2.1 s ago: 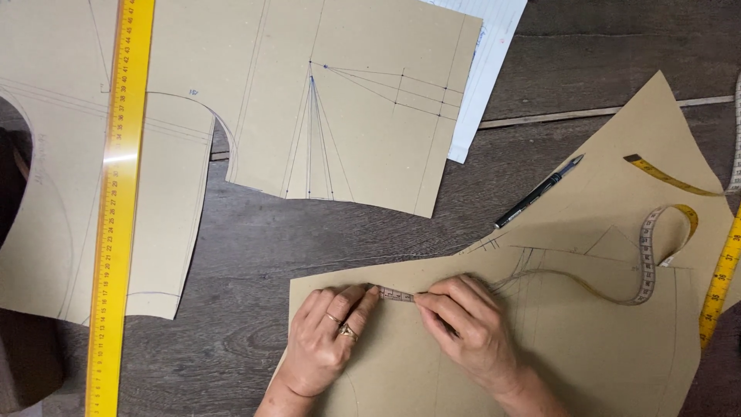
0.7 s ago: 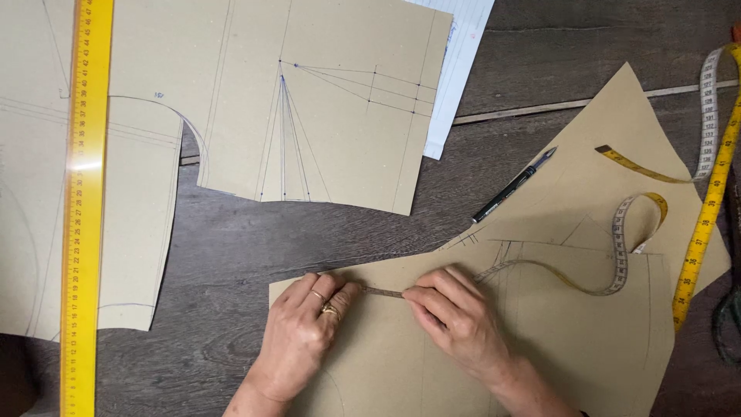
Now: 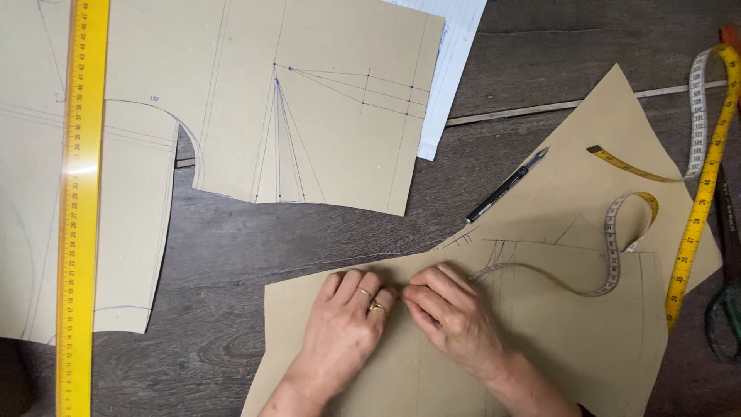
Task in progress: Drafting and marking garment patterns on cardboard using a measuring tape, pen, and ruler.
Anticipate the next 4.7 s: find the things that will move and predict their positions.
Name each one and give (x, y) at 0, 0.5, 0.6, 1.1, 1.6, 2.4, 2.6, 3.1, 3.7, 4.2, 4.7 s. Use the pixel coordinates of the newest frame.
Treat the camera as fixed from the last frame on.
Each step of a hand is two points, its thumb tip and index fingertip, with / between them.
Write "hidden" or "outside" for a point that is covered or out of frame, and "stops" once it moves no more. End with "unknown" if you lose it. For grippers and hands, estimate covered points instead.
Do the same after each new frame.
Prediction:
left hand: (389, 297)/(387, 293) (386, 301)/(394, 284) (387, 302)/(394, 287) (387, 300)/(395, 283) (386, 301)/(394, 283) (421, 296)/(419, 298) (422, 300)/(419, 296) (418, 296)/(422, 289) (420, 296)/(425, 289) (445, 298)/(443, 292) (445, 295)/(445, 288)
right hand: (407, 292)/(407, 295) (432, 302)/(434, 293) (430, 304)/(429, 297) (435, 295)/(437, 298) (438, 293)/(440, 297) (438, 296)/(441, 299) (440, 298)/(442, 298) (460, 291)/(461, 293) (462, 291)/(462, 293) (462, 292)/(465, 293) (484, 288)/(482, 281)

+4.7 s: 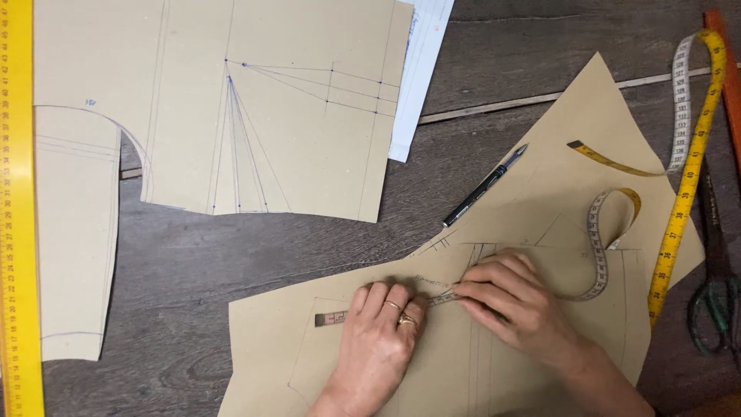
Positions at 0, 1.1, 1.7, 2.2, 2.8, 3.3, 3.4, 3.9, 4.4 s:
yellow and white measuring tape: (594, 233) (594, 232) (596, 228) (569, 177) (566, 175) (559, 168) (557, 171) (551, 167) (552, 166)
large cardboard sheet with drafted outline: (440, 349) (440, 349) (446, 354) (465, 343) (466, 344) (464, 340) (463, 339) stops
pointed tan cardboard sheet: (580, 174) (580, 174) (578, 169) (537, 136) (540, 139) (536, 134) (536, 135) (531, 130) (531, 131)
left hand: (419, 305)/(420, 297) (433, 302)/(428, 297) (438, 305)/(432, 298) (438, 299)/(436, 296) stops
right hand: (460, 296)/(458, 289) (452, 296)/(453, 297) (464, 291)/(461, 290) (463, 280)/(461, 282) (456, 283)/(459, 285) stops

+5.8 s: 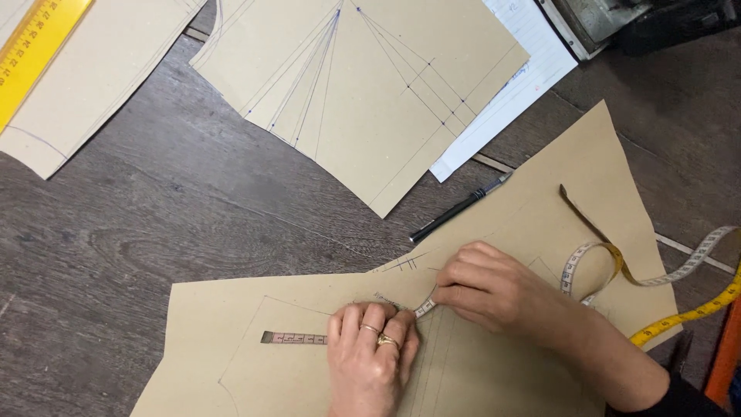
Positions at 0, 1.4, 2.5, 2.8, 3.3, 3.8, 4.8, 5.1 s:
yellow and white measuring tape: (585, 249) (593, 243) (595, 244) (596, 243) (594, 243) (601, 244) (644, 292) (650, 311)
black pen: (459, 208) (459, 208) (459, 208) (459, 208) (459, 208) (459, 208) (512, 257) (409, 329)
large cardboard sheet with drafted outline: (403, 365) (407, 362) (384, 369) stops
left hand: (416, 317)/(408, 312) (423, 296)/(422, 306) (425, 296)/(421, 304) (419, 295)/(419, 308) (419, 295)/(419, 306) (422, 297)/(418, 313) (320, 397)/(344, 381) (305, 375)/(328, 368)
right hand: (439, 297)/(436, 298) (451, 287)/(442, 283) (458, 267)/(447, 267) (459, 265)/(449, 270) (459, 266)/(450, 269) (456, 269)/(449, 268) (484, 239)/(495, 248) (375, 316)/(373, 303)

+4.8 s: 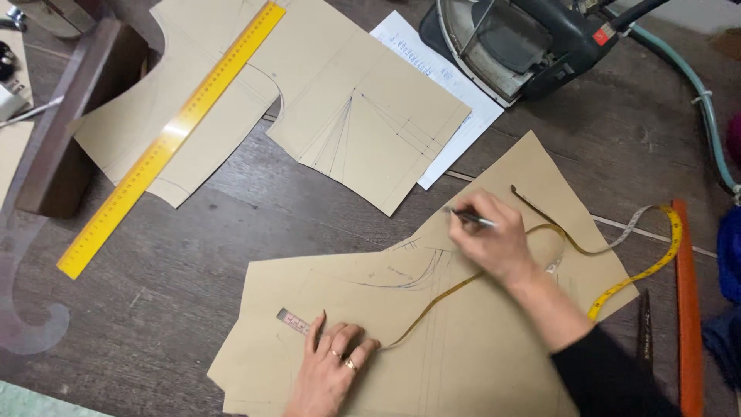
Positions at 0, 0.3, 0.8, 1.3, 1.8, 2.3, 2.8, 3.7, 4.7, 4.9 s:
yellow and white measuring tape: (556, 228) (550, 229) (541, 223) (539, 222) (542, 222) (566, 237) (629, 286) (601, 301) stops
black pen: (471, 218) (414, 275) (410, 268) (408, 269) (408, 267) (429, 272) (500, 335) (454, 231) (564, 411) (570, 347)
white sheet of handwritten notes: (463, 98) (463, 98) (463, 98) (463, 98) (463, 98) (463, 98) (463, 98) (462, 143) (440, 302) (454, 321)
left hand: (357, 353)/(374, 338) (345, 332)/(361, 323) (338, 311)/(343, 301) (336, 312)/(342, 300) (335, 310)/(343, 298) (329, 309)/(340, 301) (339, 305)/(336, 276) (353, 244)/(351, 224) (385, 343)/(387, 319) (399, 367)/(405, 359)
right hand: (454, 213)/(461, 216) (391, 272)/(388, 264) (386, 261)/(386, 258) (387, 264)/(384, 258) (386, 258)/(385, 256) (416, 259)/(412, 248) (487, 322)/(482, 306) (444, 216)/(444, 197) (546, 397)/(535, 369) (547, 324)/(548, 299)

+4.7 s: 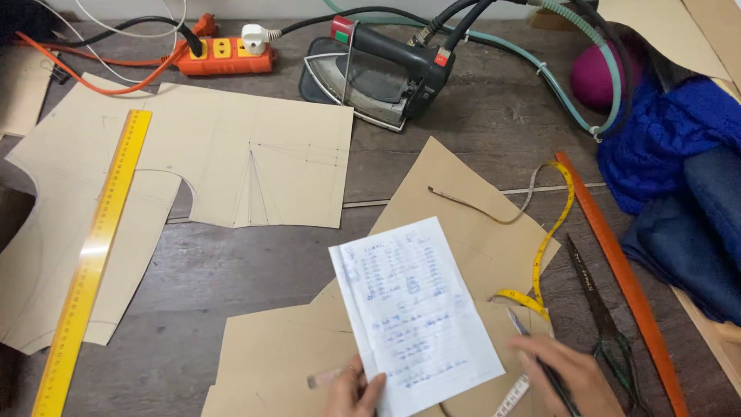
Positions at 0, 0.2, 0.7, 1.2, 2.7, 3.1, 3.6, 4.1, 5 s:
black pen: (544, 366) (523, 311) (456, 262) (445, 260) (450, 255) (447, 259) (445, 261) (447, 260) (452, 256)
white sheet of handwritten notes: (415, 316) (433, 328) (425, 343) (423, 345) (423, 336) stops
left hand: (382, 377)/(376, 352) (403, 392)/(407, 382) (404, 383)/(391, 384) (421, 318)/(418, 286) stops
right hand: (526, 361)/(509, 340) (499, 300)/(493, 278) (428, 262)/(429, 257) (423, 262)/(421, 265) (426, 259)/(427, 260) (425, 265)/(424, 265) (423, 265)/(423, 267) (428, 266)/(424, 266) (428, 259)/(429, 263)

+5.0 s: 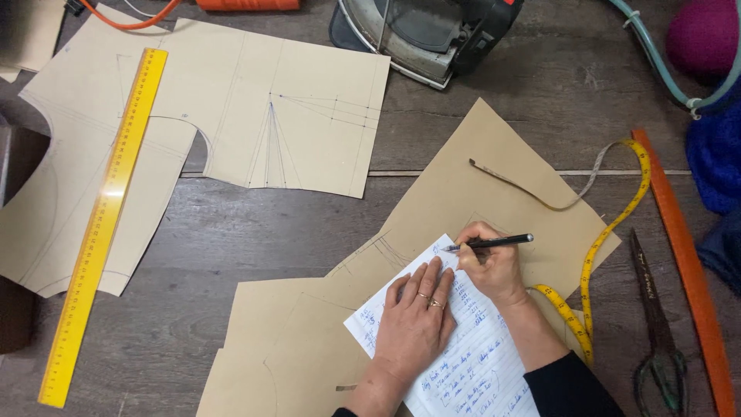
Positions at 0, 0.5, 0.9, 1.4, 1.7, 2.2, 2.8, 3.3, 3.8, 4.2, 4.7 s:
black pen: (490, 243) (493, 242) (484, 245) (491, 241) (489, 238) (495, 240) (506, 252) (502, 250) (502, 253) (504, 249) (499, 248)
left hand: (451, 308)/(450, 270) (449, 307)/(448, 272) (451, 307)/(449, 270) (452, 304)/(448, 270) (451, 306)/(449, 272) (457, 301)/(448, 272) (472, 301)/(455, 273) stops
right hand: (460, 244)/(462, 248) (465, 242)/(465, 243) (462, 247)/(458, 251) (467, 246)/(465, 248) (465, 245)/(462, 246) (470, 242)/(468, 245) (476, 250)/(476, 250) (473, 251)/(471, 251) (473, 250)/(471, 252) (470, 246)/(469, 248) (470, 243)/(465, 240)

